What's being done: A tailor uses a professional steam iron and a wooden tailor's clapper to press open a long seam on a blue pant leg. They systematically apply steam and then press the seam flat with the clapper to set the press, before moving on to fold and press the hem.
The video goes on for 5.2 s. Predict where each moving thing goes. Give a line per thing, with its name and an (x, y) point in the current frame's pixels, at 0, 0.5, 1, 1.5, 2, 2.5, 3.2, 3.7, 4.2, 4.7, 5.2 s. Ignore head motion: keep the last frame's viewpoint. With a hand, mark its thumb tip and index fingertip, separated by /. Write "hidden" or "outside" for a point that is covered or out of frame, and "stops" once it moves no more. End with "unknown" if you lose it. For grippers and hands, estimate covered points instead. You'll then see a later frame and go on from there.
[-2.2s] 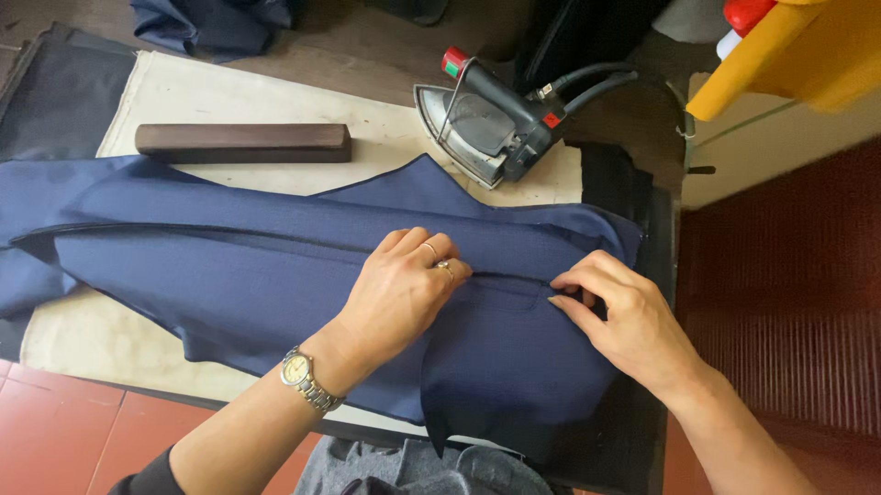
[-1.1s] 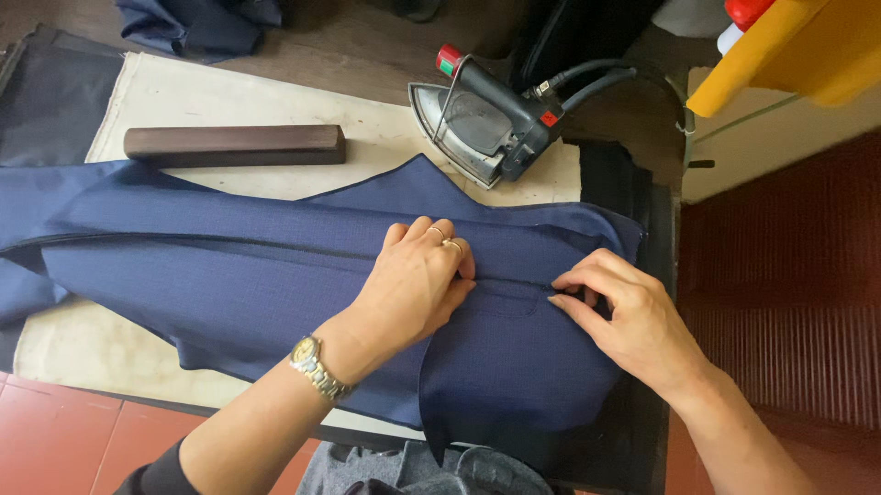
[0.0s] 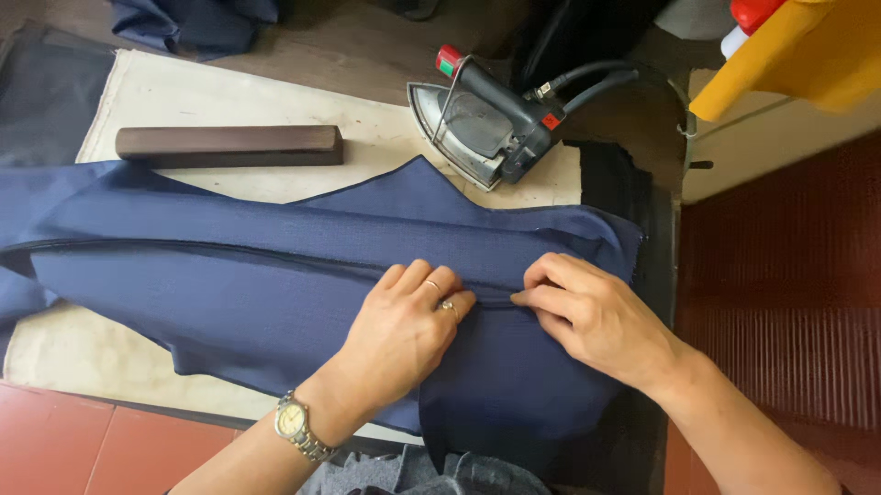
steam iron with red knob: (486, 129) (486, 129) (486, 129) (486, 129) (486, 129) (486, 129) (484, 128) (511, 101) (624, 350) (591, 360) (515, 354)
blue pant leg: (328, 282) (325, 281) (321, 283) (332, 299) (335, 298) (319, 283) (307, 286) stops
left hand: (458, 311)/(465, 306) (473, 331)/(487, 305) (464, 336)/(485, 312) (202, 269)/(218, 254) (141, 270)/(186, 254) (458, 346)/(456, 297) (463, 368)/(468, 307) (461, 369)/(463, 309) (457, 367)/(461, 309) (357, 337)/(359, 286) (132, 286)/(158, 256)
right hand: (530, 301)/(530, 314) (539, 311)/(507, 296) (530, 333)/(495, 307) (528, 331)/(495, 310) (527, 333)/(495, 311) (527, 334)/(493, 311) (477, 107)/(499, 117) (487, 7)/(511, 62) (654, 317)/(697, 351) (600, 354)/(624, 361) (519, 335)/(575, 350)

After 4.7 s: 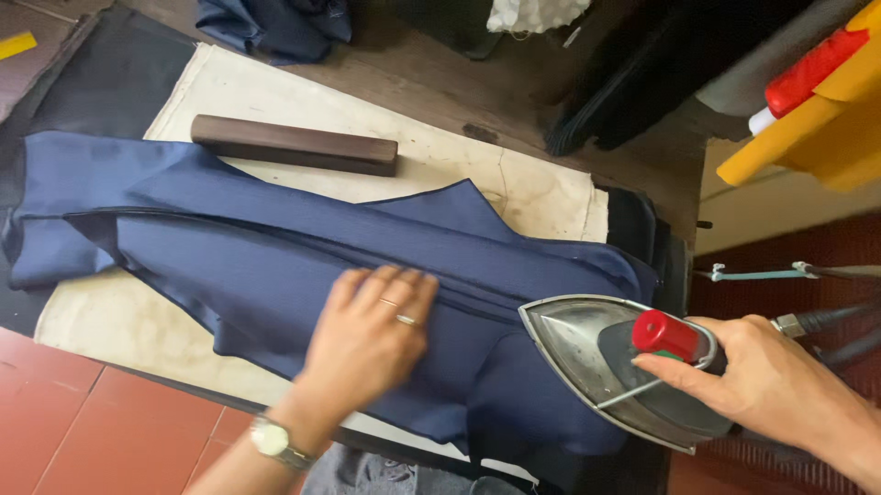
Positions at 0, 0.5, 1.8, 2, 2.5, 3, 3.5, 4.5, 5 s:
steam iron with red knob: (640, 368) (580, 352) (527, 331) (517, 326) (543, 332) (554, 334) (473, 304) (396, 284) (360, 271)
blue pant leg: (344, 278) (356, 283) (369, 273) (366, 270) (374, 273) stops
left hand: (422, 326)/(432, 279) (217, 254)/(247, 229) (117, 198)/(131, 198) (111, 187)/(119, 202) (269, 281)/(278, 236) (184, 259)/(191, 220) (176, 251)/(185, 217) (138, 237)/(147, 204) (116, 231)/(119, 194)
right hand: (644, 366)/(663, 375) (576, 340)/(625, 359) (530, 312)/(584, 327) (516, 311)/(551, 327) (547, 314)/(594, 327) (560, 312)/(610, 324) (465, 279)/(532, 279) (392, 264)/(444, 275) (356, 250)/(411, 251)

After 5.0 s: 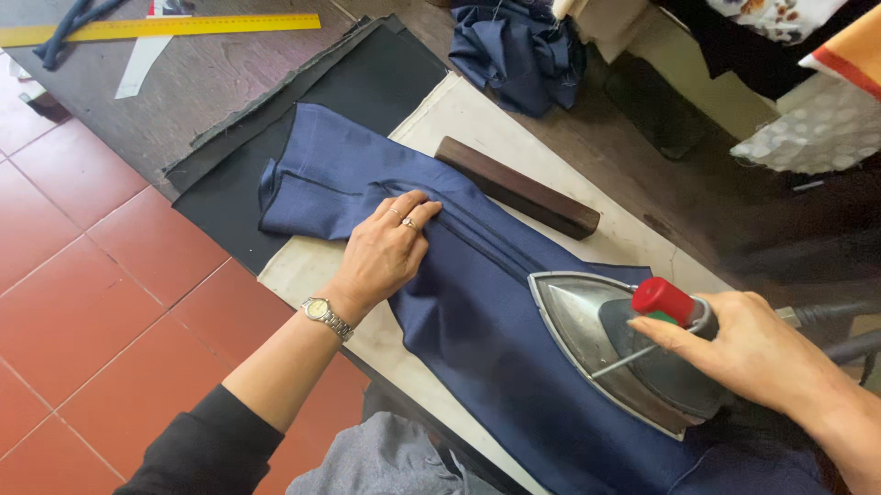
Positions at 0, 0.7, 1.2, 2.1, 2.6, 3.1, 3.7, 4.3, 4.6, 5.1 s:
steam iron with red knob: (640, 349) (564, 274) (592, 284) (697, 384) (859, 472) outside outside outside outside outside
dark wooden tailor's clapper: (516, 188) (513, 188) (504, 161) (372, 196) (502, 243) (516, 262) (510, 258) (515, 264) (521, 265) (549, 271)
left hand: (417, 231)/(438, 204) (471, 162)/(483, 143) (480, 162)/(498, 137) (341, 226)/(365, 172) (494, 272)/(521, 224) (524, 300)/(546, 248) (514, 294)/(532, 242) (523, 296)/(543, 250) (523, 297)/(548, 251) (548, 311)/(568, 268)
right hand: (637, 328)/(705, 353) (545, 263)/(594, 292) (569, 267)/(615, 304) (638, 329)/(684, 331) (757, 404)/(853, 445) (815, 455)/outside (839, 468)/(874, 431) outside/(840, 443) (844, 479)/(842, 450) (874, 490)/(871, 463)

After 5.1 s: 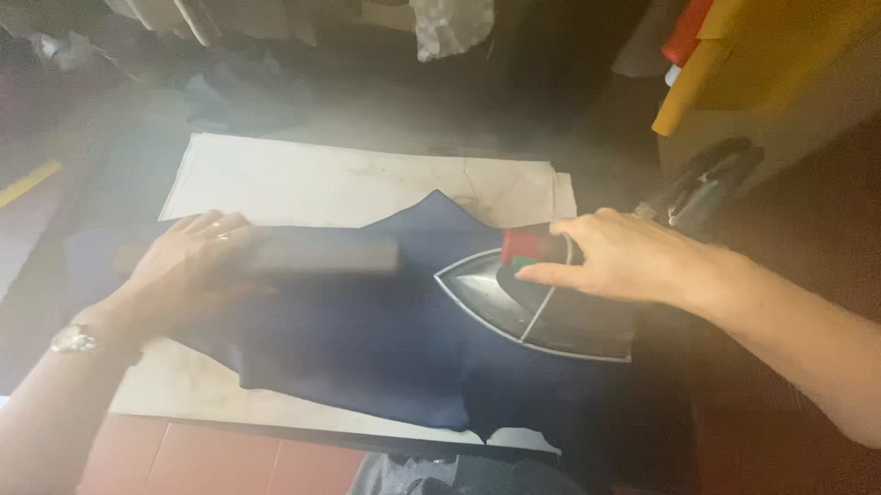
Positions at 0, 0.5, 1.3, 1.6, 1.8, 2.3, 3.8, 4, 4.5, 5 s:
steam iron with red knob: (545, 300) (568, 302) (671, 325) (713, 346) (736, 341) (679, 250) (403, 143) stops
dark wooden tailor's clapper: (259, 256) (297, 271) (335, 274) (435, 281) (435, 284) (441, 288) (437, 286) (362, 207) (448, 297) (305, 282)
left hand: (268, 289)/(268, 245) (310, 300)/(313, 247) (358, 300)/(362, 247) (454, 303)/(463, 248) (454, 305)/(464, 250) (458, 305)/(464, 252) (450, 309)/(430, 262) (376, 231)/(329, 194) (470, 319)/(465, 260) (311, 303)/(314, 249)
right hand: (520, 275)/(558, 250) (547, 279)/(586, 255) (673, 298)/(702, 302) (728, 317)/(756, 316) (756, 302)/(784, 314) (685, 211)/(743, 222) (548, 168)/(536, 159) (677, 243)/(660, 242) (654, 280)/(633, 281) (646, 275)/(633, 267)

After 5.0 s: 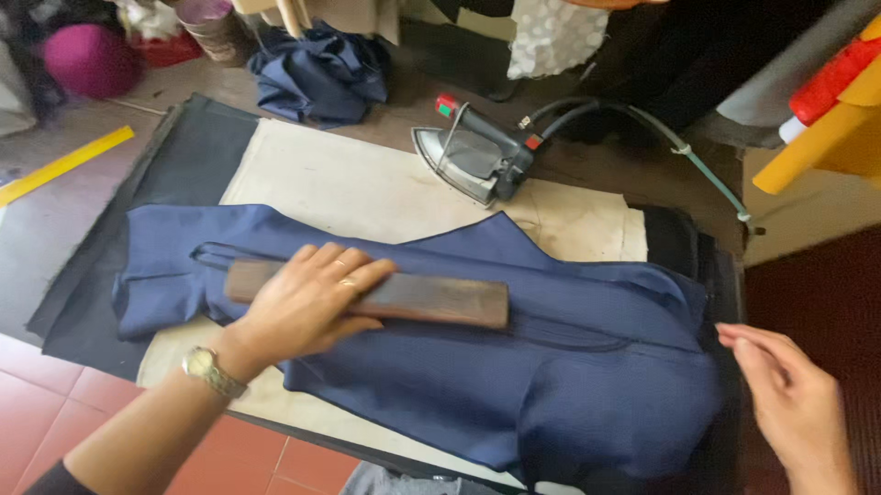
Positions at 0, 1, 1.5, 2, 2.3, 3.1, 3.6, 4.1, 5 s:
steam iron with red knob: (475, 157) (475, 157) (475, 157) (475, 157) (475, 157) (552, 172) (748, 413) (627, 372) (405, 317)
dark wooden tailor's clapper: (368, 293) (291, 159) (295, 166) stops
blue pant leg: (420, 337) (429, 332) (526, 350) (493, 343) (468, 351) (468, 335) (466, 342) (462, 337) (463, 357)
left hand: (381, 324)/(392, 269) (278, 174)/(273, 137) (226, 232)/(223, 219) (225, 282)/(208, 267) (231, 318)/(224, 340) (227, 284)/(210, 254) (243, 299)/(238, 237) (242, 301)/(241, 234) (229, 315)/(185, 254)
right hand: (742, 347)/(724, 333) (718, 346)/(733, 370) unknown

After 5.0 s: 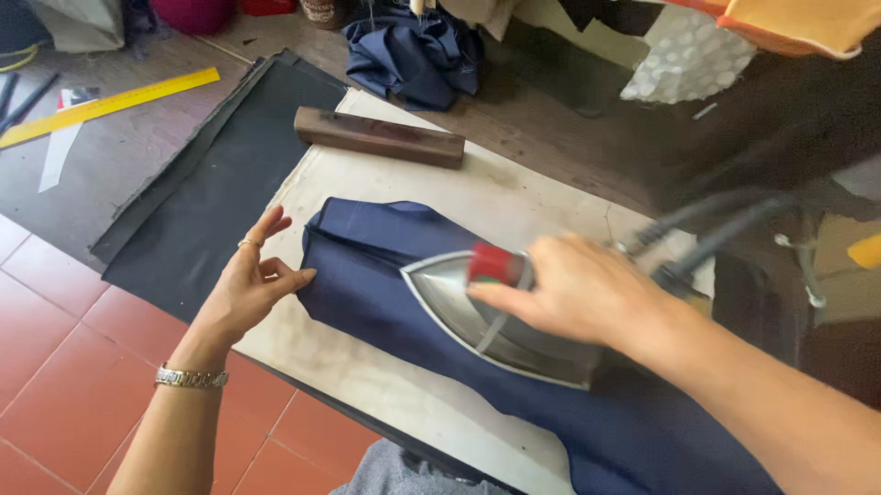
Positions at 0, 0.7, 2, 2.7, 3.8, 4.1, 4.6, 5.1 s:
steam iron with red knob: (512, 316) (638, 383) (509, 333) (399, 286) (406, 291) (398, 288) (345, 264) (380, 278)
dark wooden tailor's clapper: (380, 138) (380, 138) (380, 138) (380, 138) (372, 141) (368, 149) (82, 196) (26, 243)
blue pant leg: (530, 364) (553, 375) (491, 387) (429, 372) (318, 302) stops
left hand: (309, 276)/(275, 206) (307, 270)/(298, 258) (309, 279)/(306, 261) (313, 293)/(314, 306) (362, 156)/(371, 124) (371, 166)/(362, 145) (132, 237)/(141, 236) (70, 284)/(44, 258)
right hand: (473, 291)/(556, 302) (609, 358)/(712, 371) (477, 300)/(559, 318) (351, 258)/(435, 262) (375, 275)/(427, 290) (371, 268)/(417, 283) (289, 230)/(380, 240) (305, 239)/(400, 242)

